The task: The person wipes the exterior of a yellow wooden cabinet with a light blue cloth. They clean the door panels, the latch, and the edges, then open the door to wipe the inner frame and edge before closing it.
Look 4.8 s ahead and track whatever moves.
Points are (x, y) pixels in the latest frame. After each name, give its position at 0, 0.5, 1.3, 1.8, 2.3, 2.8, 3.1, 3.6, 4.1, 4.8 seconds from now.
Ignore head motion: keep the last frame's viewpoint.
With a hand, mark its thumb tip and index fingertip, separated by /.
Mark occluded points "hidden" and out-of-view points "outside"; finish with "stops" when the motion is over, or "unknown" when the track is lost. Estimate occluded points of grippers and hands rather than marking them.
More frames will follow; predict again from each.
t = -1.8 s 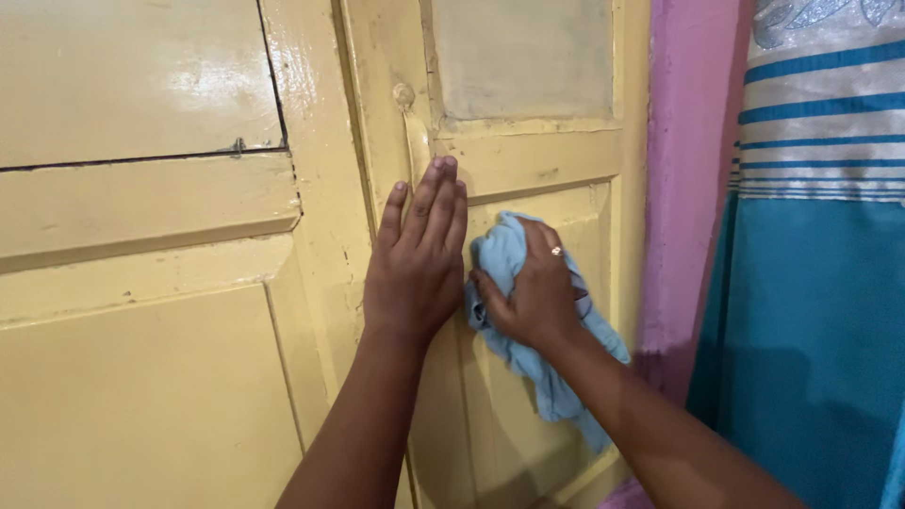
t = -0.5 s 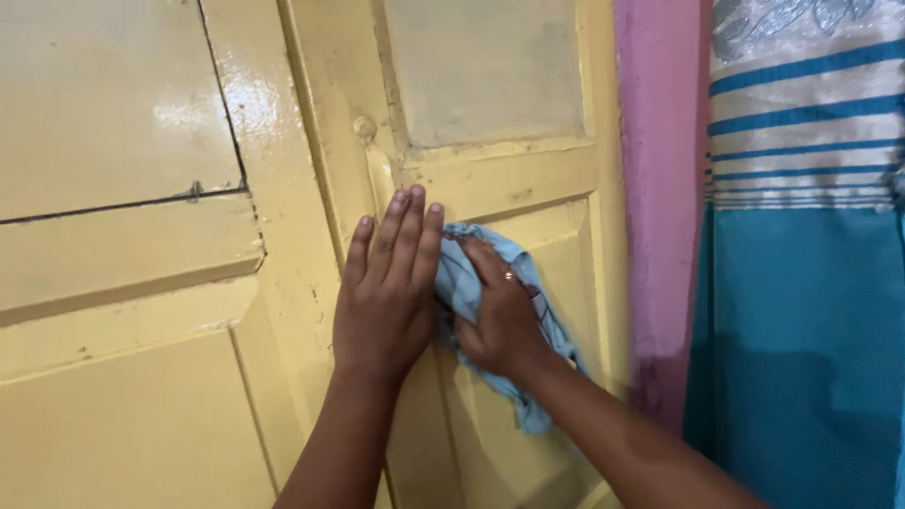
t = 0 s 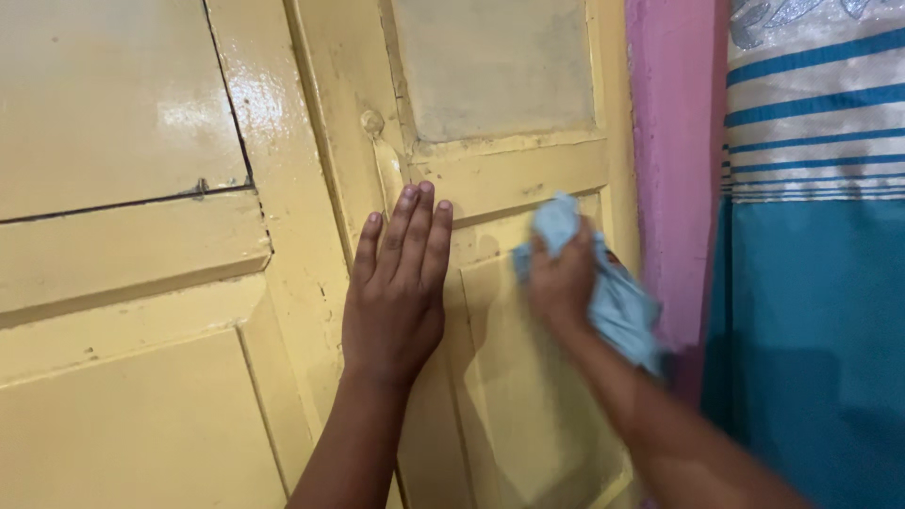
light blue cloth: (594, 290) (550, 347) (523, 393) (509, 397) (513, 403) (518, 501) (514, 420) (512, 413) outside (517, 384)
left hand: (416, 268)/(437, 203) (417, 262)/(435, 204) (423, 261)/(436, 210) (419, 261)/(431, 215) (422, 261)/(431, 222) (428, 257)/(434, 226) (425, 260)/(432, 231) (424, 283)/(425, 248) (423, 306)/(424, 251) (429, 300)/(425, 247)
right hand: (538, 234)/(581, 212) (546, 260)/(546, 223) (472, 388)/(482, 311) (477, 392)/(500, 323) (477, 390)/(498, 331) (498, 501)/(529, 433) (475, 408)/(506, 349) (468, 399)/(507, 339) outside/(525, 491) (466, 356)/(502, 298)

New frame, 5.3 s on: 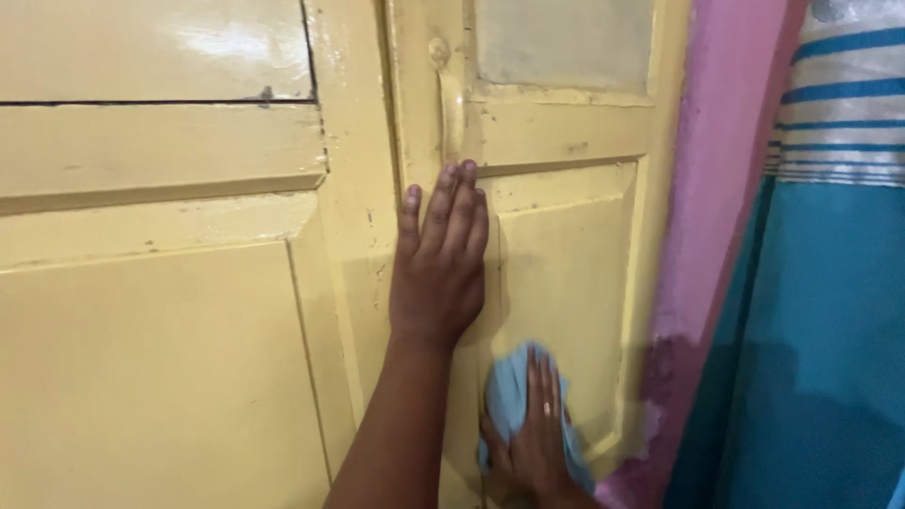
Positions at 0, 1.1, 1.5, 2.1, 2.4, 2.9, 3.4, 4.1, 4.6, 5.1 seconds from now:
light blue cloth: (523, 410) (531, 398) (544, 333) (533, 392) (555, 330) (539, 415) (547, 377) (564, 304) (546, 409) (567, 303)
left hand: (467, 239)/(471, 189) (465, 240)/(473, 190) (471, 245)/(470, 199) (465, 245)/(472, 196) (468, 245)/(473, 197) (474, 259)/(476, 206) (466, 264)/(464, 205) (472, 260)/(466, 203) (466, 263)/(468, 203) (471, 258)/(470, 195)
right hand: (485, 415)/(534, 358) (486, 391)/(537, 332) (488, 286)/(540, 240) (491, 358)/(548, 308) (506, 280)/(559, 240) (497, 387)/(550, 336) (503, 345)/(550, 301) (499, 260)/(546, 204) (510, 418)/(557, 364) (510, 260)/(557, 203)

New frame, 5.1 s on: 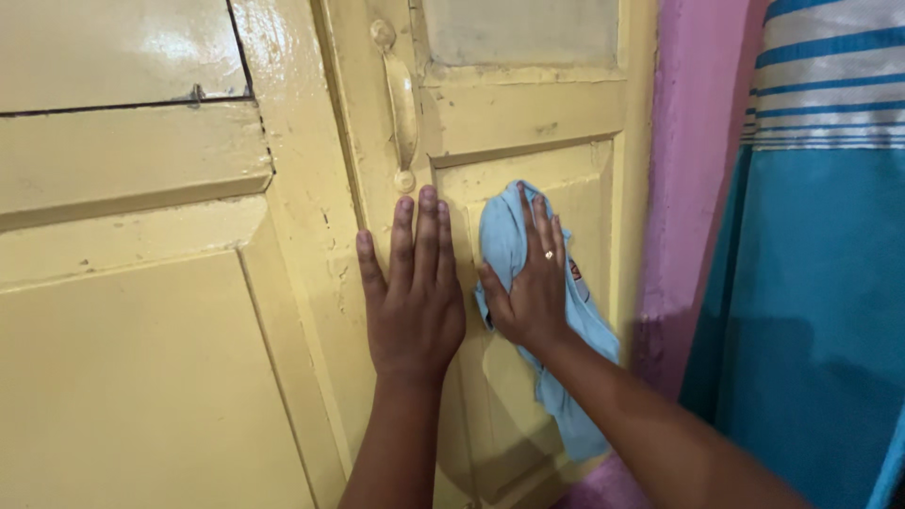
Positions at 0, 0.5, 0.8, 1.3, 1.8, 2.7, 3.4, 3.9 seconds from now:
light blue cloth: (544, 304) (552, 404) (575, 330) (573, 370) (605, 288) (637, 227) (604, 445) (557, 344)
right hand: (483, 264)/(527, 202) (520, 405)/(565, 352) (538, 274)/(587, 227) (539, 341)/(590, 305) (579, 218)/(607, 184) (610, 172)/(657, 140) (574, 417)/(593, 408) (520, 277)/(572, 243)

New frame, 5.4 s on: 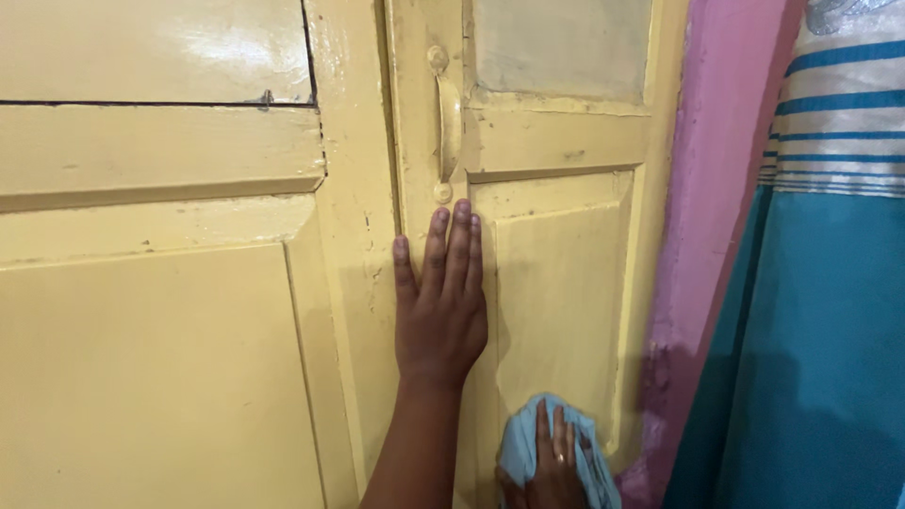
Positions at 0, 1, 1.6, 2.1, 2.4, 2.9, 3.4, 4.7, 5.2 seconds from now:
light blue cloth: (549, 450) (530, 373) (515, 374) (524, 328) (533, 305) (539, 305) (541, 310) (550, 314) (540, 330)
left hand: (466, 276)/(468, 215) (456, 278)/(454, 220) (455, 277)/(450, 220) (459, 272)/(453, 216) (451, 276)/(451, 216) (449, 279)/(451, 219) (462, 230)/(446, 177) (459, 247)/(454, 198) (460, 246)/(453, 197)
right hand: (493, 458)/(521, 421) (487, 353)/(502, 327) (480, 347)/(497, 317) (474, 258)/(520, 217) (487, 226)/(521, 204) (482, 240)/(522, 206) (482, 245)/(524, 211) (507, 230)/(542, 203) (501, 237)/(525, 207)

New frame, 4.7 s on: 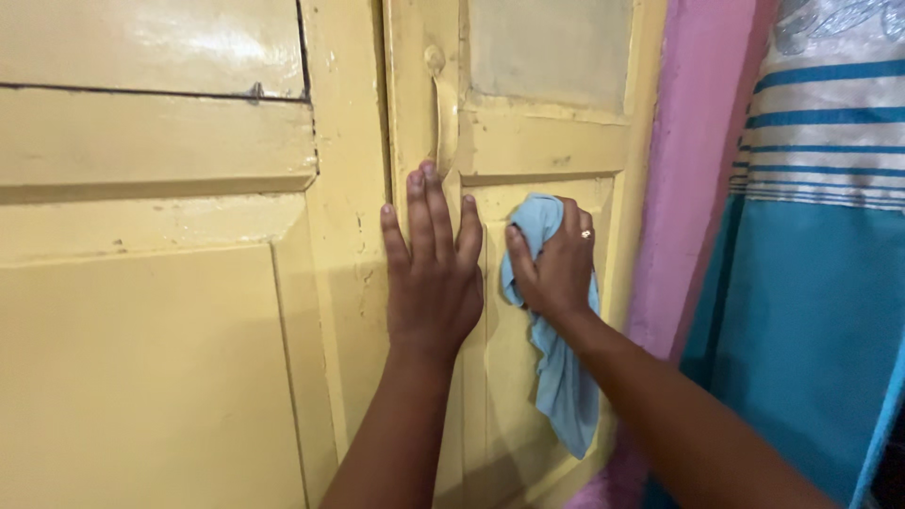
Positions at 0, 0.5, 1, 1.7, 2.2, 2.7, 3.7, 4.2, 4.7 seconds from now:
light blue cloth: (556, 318) (547, 335) (561, 337) (533, 351) (557, 337) (568, 339) (575, 307) (576, 333) (586, 345)
right hand: (512, 232)/(548, 204) (508, 238)/(532, 208) (541, 224)/(569, 204) (511, 265)/(513, 218) (535, 243)/(519, 196) (570, 242)/(556, 210) (528, 269)/(506, 229) (567, 249)/(550, 213) (596, 241)/(580, 208)

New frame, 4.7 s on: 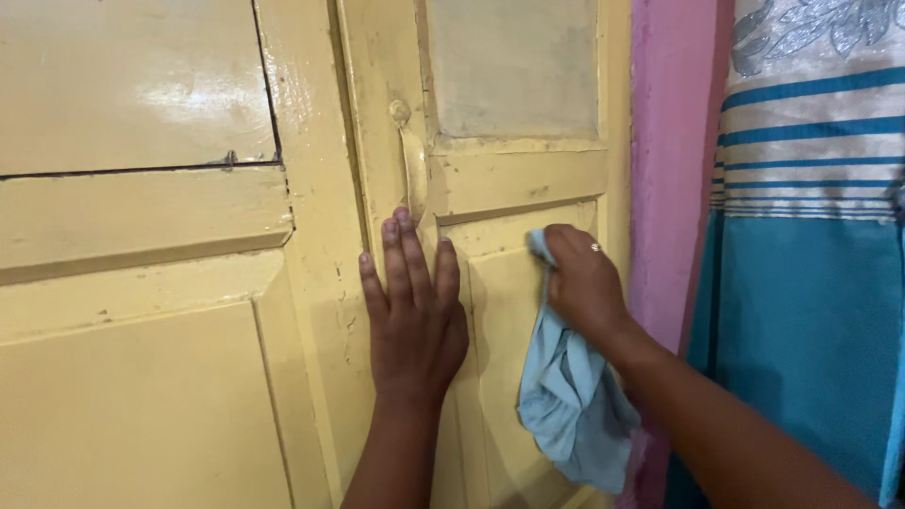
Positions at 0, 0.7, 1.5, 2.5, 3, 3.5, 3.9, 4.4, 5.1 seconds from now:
light blue cloth: (568, 370) (527, 363) (551, 400) (501, 425) (493, 429) (495, 443) (503, 388) (535, 384) (509, 388)
right hand: (568, 268)/(548, 239) (476, 306)/(466, 261) (490, 372)/(513, 323) (473, 384)/(479, 351) (466, 392)/(477, 355) (481, 408)/(484, 374) (470, 311)/(488, 270) (497, 294)/(513, 255) (498, 281)/(488, 243)

